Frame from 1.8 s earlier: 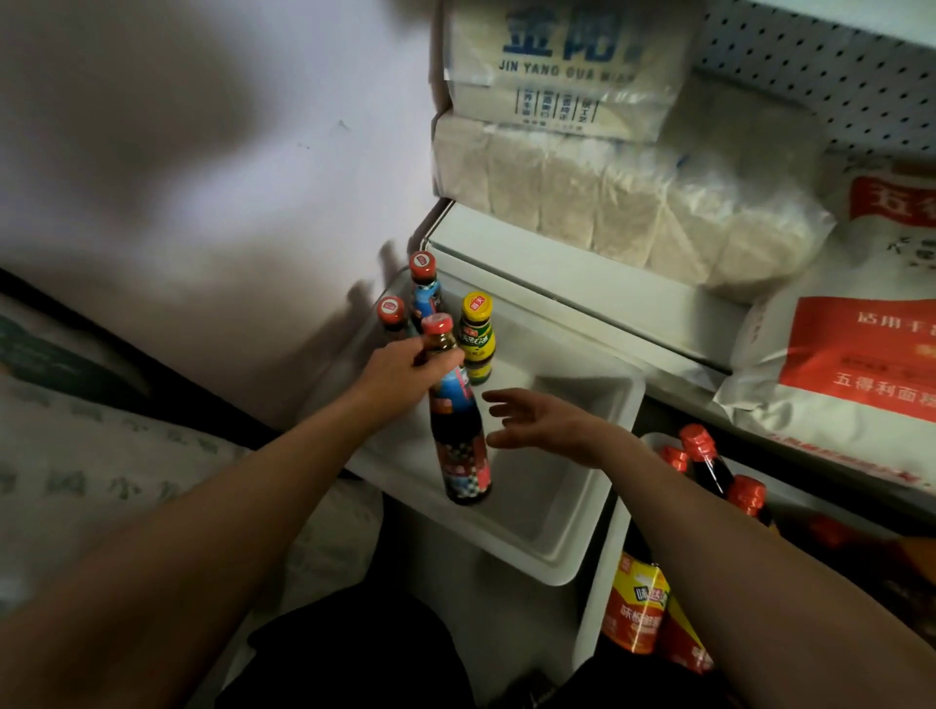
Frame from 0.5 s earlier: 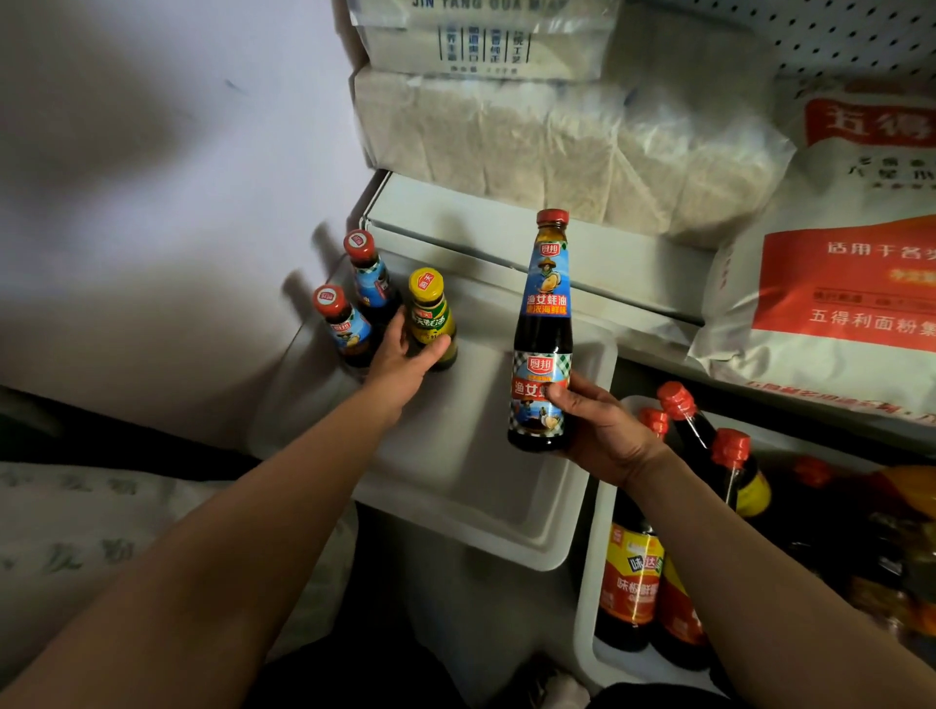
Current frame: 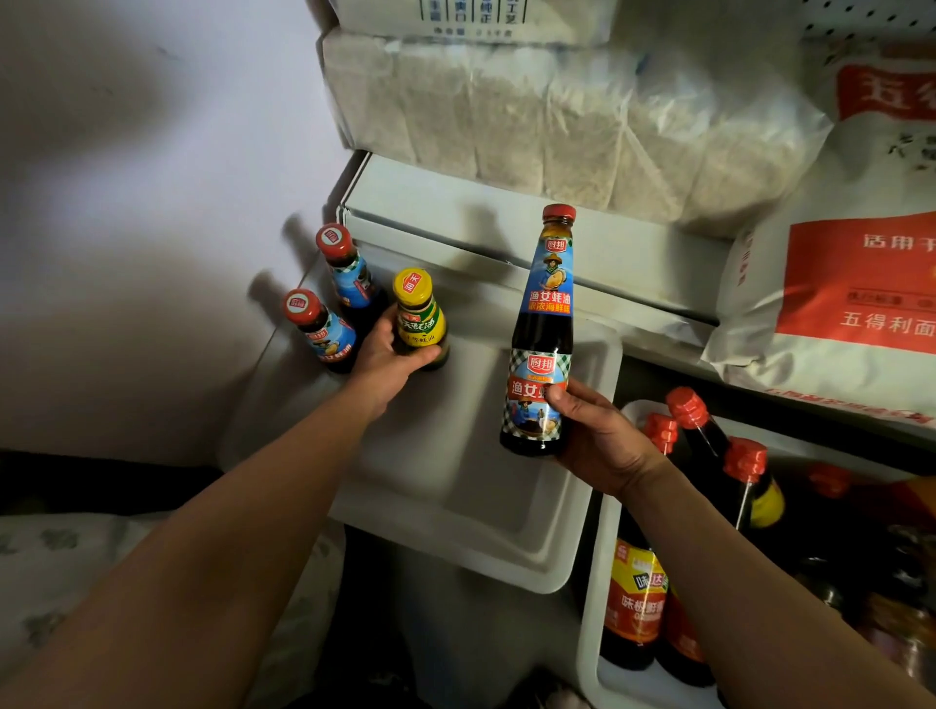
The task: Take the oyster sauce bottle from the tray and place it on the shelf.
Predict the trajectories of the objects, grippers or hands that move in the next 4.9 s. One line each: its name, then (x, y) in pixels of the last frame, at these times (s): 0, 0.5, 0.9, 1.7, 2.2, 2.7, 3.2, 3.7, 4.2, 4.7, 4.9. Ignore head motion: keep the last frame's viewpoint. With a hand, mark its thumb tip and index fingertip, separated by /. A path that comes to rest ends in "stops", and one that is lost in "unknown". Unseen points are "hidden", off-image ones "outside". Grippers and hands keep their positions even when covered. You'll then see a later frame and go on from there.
blue-label oyster sauce bottle with red cap: (543, 338) (531, 329) (561, 327) hidden hidden hidden hidden hidden hidden hidden hidden
green-and-yellow-label sauce bottle with yellow cap: (421, 322) (422, 315) (441, 355) hidden hidden hidden hidden hidden hidden hidden hidden
left hand: (438, 356)/(410, 312) (449, 343)/(418, 311) (464, 365)/(448, 343) unknown
right hand: (542, 397)/(513, 380) (531, 390)/(505, 380) (551, 406)/(520, 403) unknown

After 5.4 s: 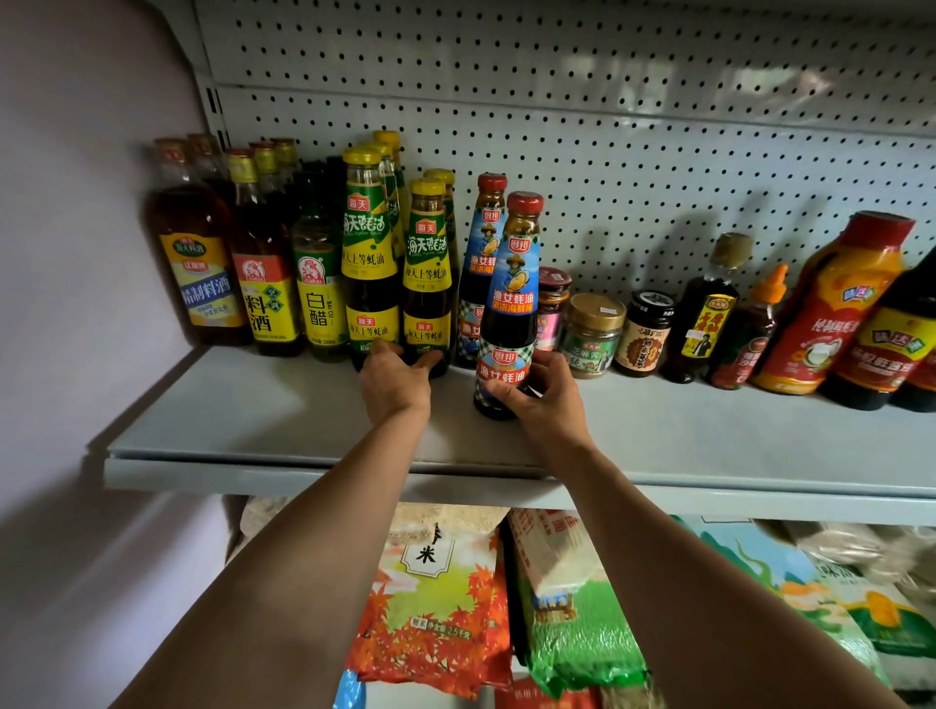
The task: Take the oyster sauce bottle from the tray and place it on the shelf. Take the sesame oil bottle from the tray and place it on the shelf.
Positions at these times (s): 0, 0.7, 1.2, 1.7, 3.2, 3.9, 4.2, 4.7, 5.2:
blue-label oyster sauce bottle with red cap: (509, 313) (495, 308) (486, 301) (484, 292) (480, 312) (480, 312) (480, 312) hidden hidden
green-and-yellow-label sauce bottle with yellow cap: (427, 284) (424, 262) (424, 262) (424, 262) (424, 262) (424, 262) (424, 262) hidden hidden
left hand: (436, 351)/(402, 356) (512, 305)/(483, 256) (497, 297)/(470, 286) (494, 285)/(465, 296) outside outside outside outside outside
right hand: (489, 385)/(520, 358) (487, 374)/(515, 356) (484, 368)/(505, 351) (477, 355)/(498, 342) outside/(490, 667) outside outside outside outside

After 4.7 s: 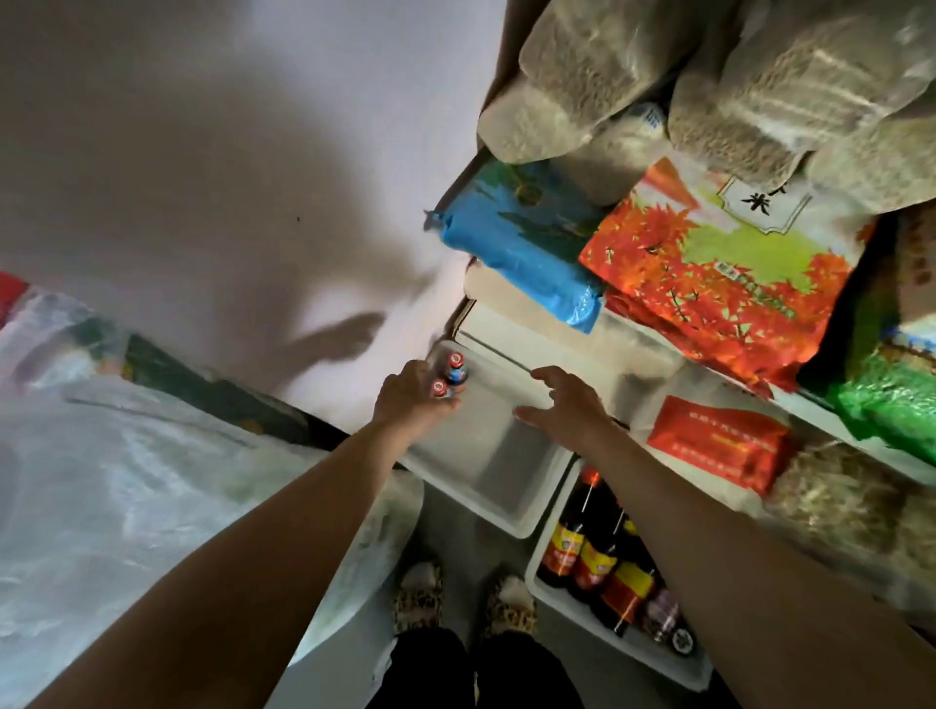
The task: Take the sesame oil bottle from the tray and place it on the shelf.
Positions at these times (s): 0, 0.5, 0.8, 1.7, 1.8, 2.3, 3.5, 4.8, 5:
blue-label oyster sauce bottle with red cap: (440, 393) (440, 393) (440, 393) (436, 401) (435, 401) (435, 404) (499, 434) hidden hidden
blue-label oyster sauce bottle with red cap: (456, 371) (456, 371) (456, 371) (455, 374) (455, 373) (465, 377) (597, 477) hidden hidden
left hand: (458, 400)/(427, 372) (449, 394)/(435, 393) (450, 410)/(434, 389) (449, 415)/(432, 391) (449, 415)/(432, 391) (452, 420)/(434, 394) (508, 420)/(515, 424) unknown
right hand: (512, 414)/(531, 379) (472, 391)/(486, 382) (466, 390)/(477, 380) (449, 387)/(463, 363) (447, 387)/(461, 363) (457, 392)/(469, 372) (593, 479)/(569, 464) unknown

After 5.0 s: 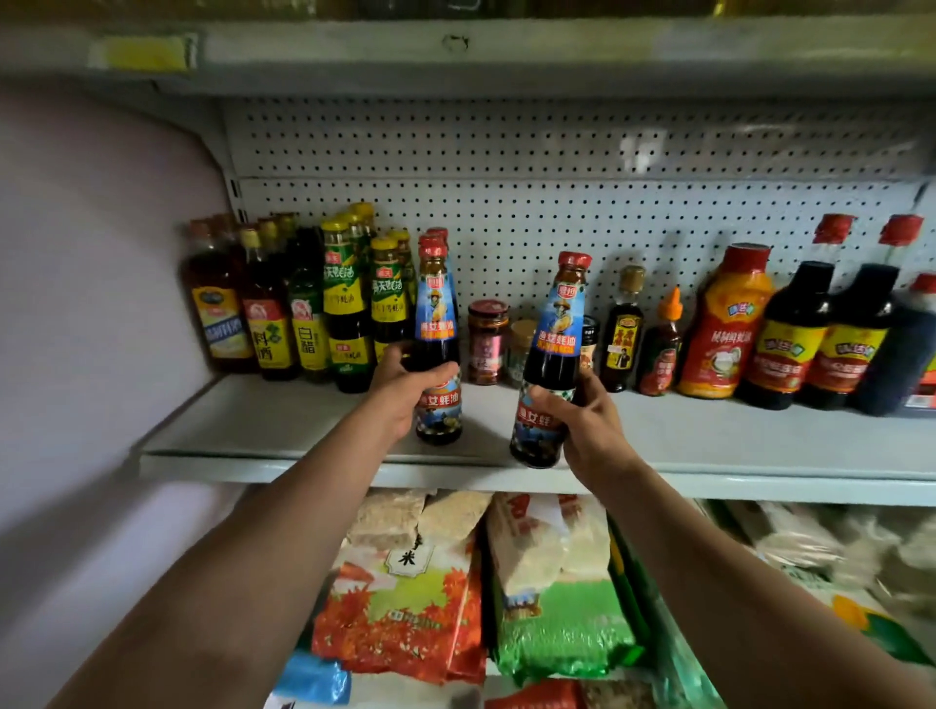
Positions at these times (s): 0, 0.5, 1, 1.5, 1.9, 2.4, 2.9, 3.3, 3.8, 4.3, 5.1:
blue-label oyster sauce bottle with red cap: (436, 345) (440, 339) (442, 336) (441, 288) stops
blue-label oyster sauce bottle with red cap: (551, 365) (521, 352) (522, 350) (431, 362) (419, 360) (422, 355) (425, 346) (429, 336) (432, 326) stops
left hand: (456, 374)/(428, 350) (450, 357)/(418, 331) (445, 358)/(409, 331) (441, 334)/(420, 304) (423, 316)/(405, 242) (419, 339)/(420, 255) (421, 325)/(422, 247) (424, 314)/(426, 244) (432, 307)/(430, 240) stops
right hand: (533, 400)/(545, 370) (503, 387)/(521, 356) (511, 405)/(528, 382) (426, 422)/(450, 394) (420, 425)/(446, 397) (419, 417)/(445, 393) (424, 405)/(449, 382) (429, 390)/(453, 370) (432, 381)/(451, 362) (432, 382)/(450, 364) (430, 379)/(458, 360)

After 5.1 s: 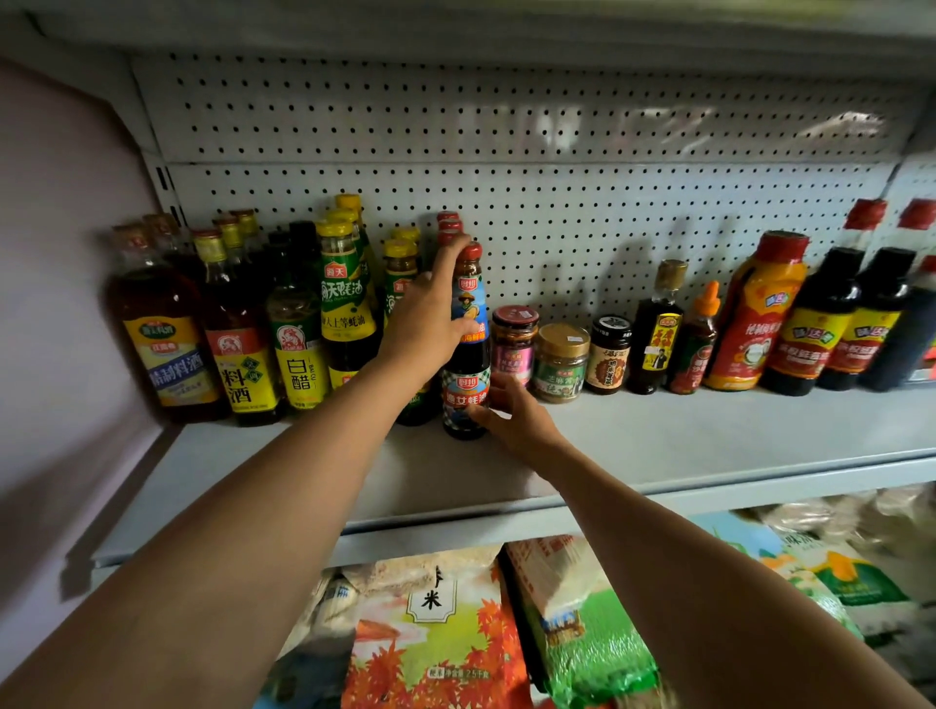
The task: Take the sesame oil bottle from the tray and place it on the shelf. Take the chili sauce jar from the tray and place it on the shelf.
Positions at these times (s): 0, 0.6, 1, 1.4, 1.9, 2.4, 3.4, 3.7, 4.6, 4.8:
left hand: (473, 326)/(462, 238) (560, 477)/(509, 416) outside/(641, 633) outside outside outside outside outside outside outside
right hand: (467, 408)/(487, 380) (645, 487)/(646, 424) (817, 691)/(778, 586) outside/(795, 698) outside outside outside outside outside outside

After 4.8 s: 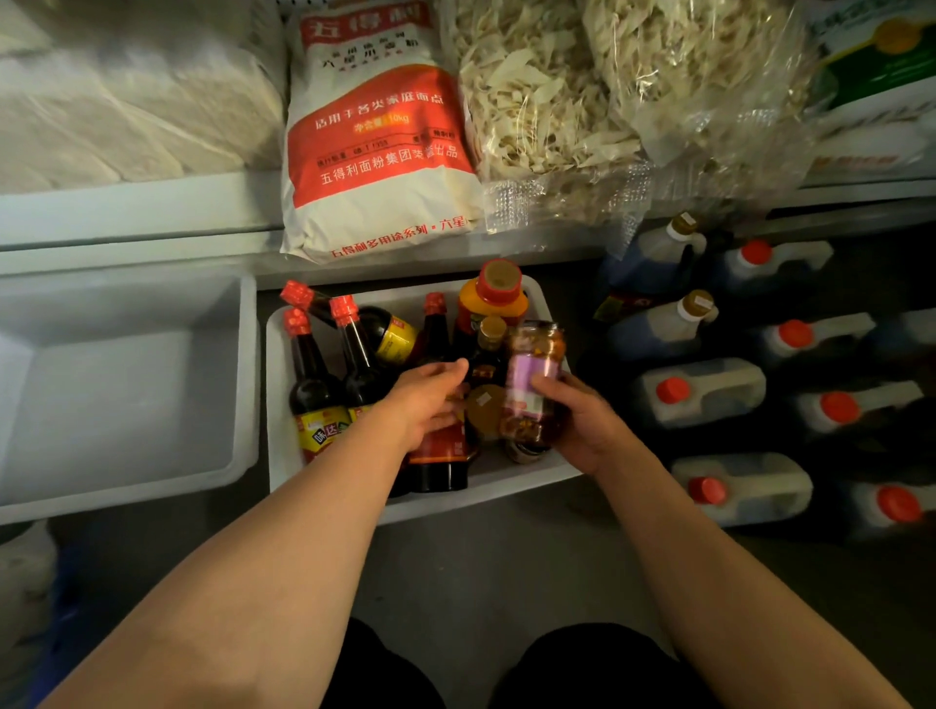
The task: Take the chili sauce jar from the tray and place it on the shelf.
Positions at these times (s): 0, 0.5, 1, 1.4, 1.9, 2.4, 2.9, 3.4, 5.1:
pink-label chili sauce jar: (532, 389) (572, 383) (572, 383) (581, 391) (542, 399) (539, 399) (532, 405) stops
dark soy sauce bottle with red-and-yellow label: (437, 406) (437, 406) (437, 406) (437, 406) (437, 406) (437, 406) (444, 398) (373, 385) (316, 420)
left hand: (469, 363)/(462, 367) (474, 368)/(467, 371) (468, 363)/(461, 369) (471, 366)/(464, 372) (447, 351)/(418, 346) (467, 368)/(418, 354) (460, 397)/(417, 348) (401, 381)/(338, 329) (451, 406)/(439, 443)
right hand: (531, 385)/(530, 369) (559, 386)/(571, 368) (560, 386)/(576, 367) (564, 392)/(583, 374) (531, 401)/(547, 379) (529, 403)/(544, 381) (521, 410)/(535, 387) (505, 403)/(516, 381) (516, 412)/(524, 389)

